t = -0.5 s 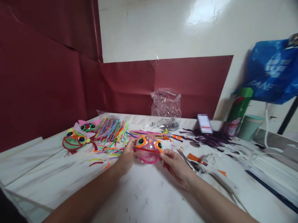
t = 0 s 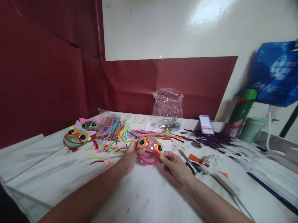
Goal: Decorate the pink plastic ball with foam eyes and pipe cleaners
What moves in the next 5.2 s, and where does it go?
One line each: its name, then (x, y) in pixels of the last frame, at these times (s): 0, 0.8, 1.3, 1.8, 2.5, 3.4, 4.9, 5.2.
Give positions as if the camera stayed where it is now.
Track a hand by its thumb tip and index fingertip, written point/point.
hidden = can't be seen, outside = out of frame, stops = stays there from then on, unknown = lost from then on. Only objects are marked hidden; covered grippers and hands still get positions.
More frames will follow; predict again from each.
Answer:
pink plastic ball with foam eyes: (149, 151) (148, 151) (150, 151) (152, 150) (149, 153) (149, 151) (138, 143) (139, 142)
long red pipe cleaner: (168, 168) (159, 155) (160, 155) (166, 161) (160, 160) (160, 156) (163, 142) (169, 144)
right hand: (159, 155)/(162, 159) (159, 154)/(162, 159) (159, 154)/(164, 159) (163, 153)/(165, 157) (158, 157)/(163, 161) (157, 155)/(164, 161) (215, 131)/(212, 130) (228, 144)/(226, 144)

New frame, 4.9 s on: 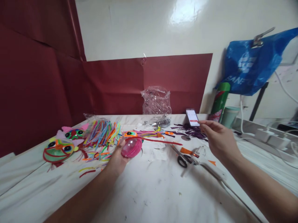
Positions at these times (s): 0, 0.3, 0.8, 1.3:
long red pipe cleaner: (156, 141) (162, 143) (161, 143) (159, 139)
white hot glue gun: (204, 162) (204, 162) (207, 159) (220, 154)
right hand: (201, 125)/(199, 124) (213, 135)/(211, 135) (210, 164)/(212, 163) (213, 160)/(208, 162)

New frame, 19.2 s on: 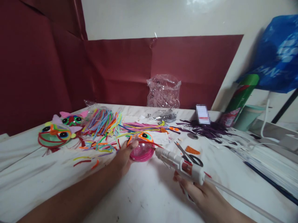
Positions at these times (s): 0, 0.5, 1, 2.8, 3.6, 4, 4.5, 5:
long red pipe cleaner: hidden hidden (160, 147) (157, 152) (157, 156) (157, 154) (158, 155) (173, 179)
white hot glue gun: (183, 167) (182, 170) (183, 168) (217, 168) stops
right hand: (178, 176)/(178, 181) (178, 178)/(177, 183) (177, 179)/(176, 181) (156, 151)/(157, 156) (156, 153)/(161, 157) (157, 154)/(159, 157) (158, 155)/(160, 157) (159, 157)/(161, 160)

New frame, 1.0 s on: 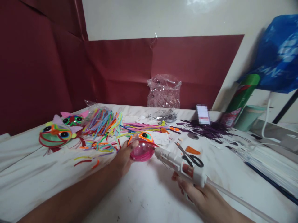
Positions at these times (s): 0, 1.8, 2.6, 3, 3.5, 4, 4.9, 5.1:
pink plastic ball with foam eyes: (142, 147) (140, 147) (144, 151) (145, 151) (145, 149) (145, 150) (145, 146) (148, 149)
long red pipe cleaner: (161, 147) (157, 153) (157, 156) (158, 154) (159, 155) (174, 180) (147, 184) (152, 186)
white hot glue gun: (183, 168) (218, 169) stops
left hand: (138, 140)/(140, 137) (138, 152)/(130, 133) (143, 153)/(139, 137) (141, 151)/(137, 136) (143, 151)/(138, 134) (146, 155)/(136, 135) (138, 144)/(137, 133) unknown
right hand: (177, 179)/(176, 181) (156, 152)/(157, 156) (156, 153)/(162, 158) (157, 154)/(160, 157) (158, 155)/(160, 157) (159, 157)/(162, 160) (158, 148)/(162, 152) (157, 149)/(162, 153)

